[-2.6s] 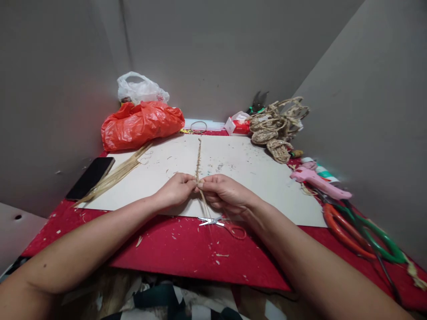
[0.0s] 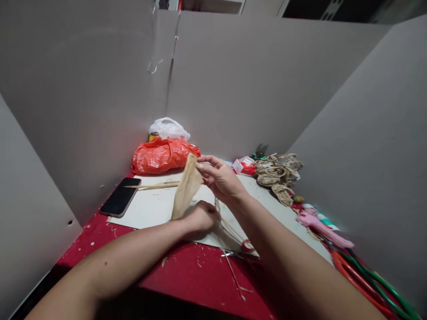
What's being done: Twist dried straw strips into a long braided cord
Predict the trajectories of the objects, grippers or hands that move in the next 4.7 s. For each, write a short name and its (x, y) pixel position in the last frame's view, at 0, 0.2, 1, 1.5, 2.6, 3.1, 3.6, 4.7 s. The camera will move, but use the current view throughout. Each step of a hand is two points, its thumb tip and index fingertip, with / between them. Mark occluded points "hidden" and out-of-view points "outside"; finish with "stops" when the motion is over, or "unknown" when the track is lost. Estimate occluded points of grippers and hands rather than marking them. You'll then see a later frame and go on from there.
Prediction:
braided straw cord: hidden hidden (220, 193) (221, 194) (221, 195) (218, 194) (216, 178) (221, 194)
wide dried straw leaf: (187, 185) (308, 261) (221, 265) (215, 273) hidden (260, 241) (131, 183) (131, 183)
narrow dried straw strip: hidden hidden hidden hidden (229, 287) (225, 258) (222, 236) (217, 265)
right hand: (199, 166)/(198, 164) (233, 202)/(225, 196) (226, 224)/(232, 231) (224, 225)/(229, 234) unknown

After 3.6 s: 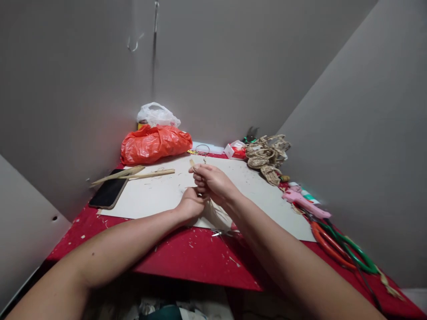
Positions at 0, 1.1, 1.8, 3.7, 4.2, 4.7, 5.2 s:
braided straw cord: (205, 164) (210, 179) (211, 180) hidden (212, 180) stops
narrow dried straw strip: (212, 218) (207, 245) (204, 247) (179, 196) (242, 212) (235, 213) (227, 219)
right hand: (192, 168)/(192, 173) (208, 206)/(215, 216) (207, 208)/(211, 219) (190, 179)/(185, 169) (239, 192)/(232, 185) (229, 197)/(230, 202) (218, 196)/(223, 207)

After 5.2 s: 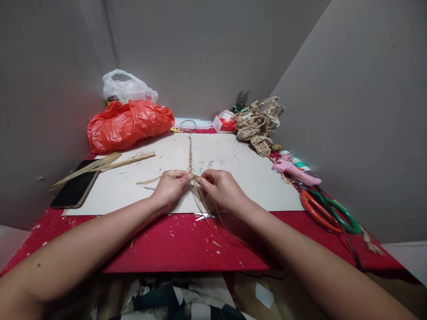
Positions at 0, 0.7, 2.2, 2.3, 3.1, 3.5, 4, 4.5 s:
narrow dried straw strip: (207, 203) (202, 183) hidden hidden hidden hidden hidden hidden
left hand: (194, 175)/(195, 181) (196, 177)/(194, 182) (193, 185)/(199, 189) (195, 183)/(198, 191) (198, 184)/(201, 189) (194, 181)/(200, 186) (198, 180)/(199, 182) (194, 185)/(200, 187)
right hand: (197, 179)/(203, 190) (200, 184)/(198, 166) (198, 185)/(196, 197) (196, 186)/(196, 197) (198, 189)/(196, 194) (198, 183)/(199, 191) (193, 177)/(195, 187) (197, 184)/(203, 191)

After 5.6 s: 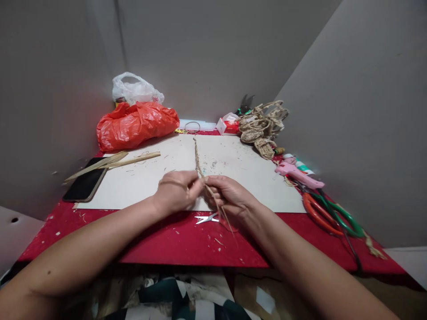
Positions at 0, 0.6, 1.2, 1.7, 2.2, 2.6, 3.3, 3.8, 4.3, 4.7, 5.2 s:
left hand: (202, 183)/(199, 188) (202, 182)/(204, 189) (202, 183)/(202, 191) (202, 185)/(197, 189) (201, 185)/(199, 190) (203, 185)/(198, 189) (204, 184)/(206, 192) (199, 187)/(195, 194) (213, 216)/(205, 219) (203, 181)/(202, 193) (203, 185)/(203, 195)
right hand: (202, 182)/(208, 187) (201, 182)/(206, 188) (200, 185)/(203, 193) (205, 189)/(209, 197) (202, 195)/(205, 203) (199, 211)/(208, 222) (199, 180)/(209, 193) (199, 182)/(208, 193) (200, 186)/(205, 193) (203, 183)/(206, 191) (205, 190)/(205, 197)

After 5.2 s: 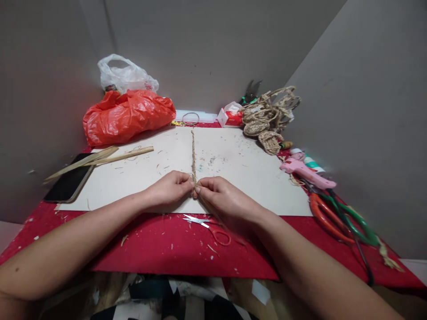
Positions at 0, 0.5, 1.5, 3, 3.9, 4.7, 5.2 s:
left hand: (195, 186)/(195, 196) (195, 188)/(191, 195) (200, 183)/(194, 192) (208, 228)/(198, 227) (158, 185)/(157, 187) (196, 191)/(193, 183) (191, 188)/(192, 191)
right hand: (197, 191)/(197, 199) (202, 190)/(208, 200) (203, 174)/(204, 189) (193, 189)/(194, 197) (196, 187)/(198, 196) (195, 184)/(198, 196) (194, 183)/(198, 195)

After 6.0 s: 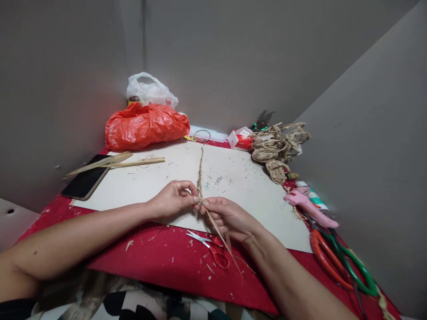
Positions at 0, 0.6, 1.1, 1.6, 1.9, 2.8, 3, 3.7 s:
left hand: (203, 201)/(198, 202) (204, 207)/(199, 206) (201, 202)/(198, 198) (204, 203)/(197, 203) (202, 200)/(199, 207) (203, 204)/(197, 210) (202, 204)/(198, 212) (203, 206)/(195, 208)

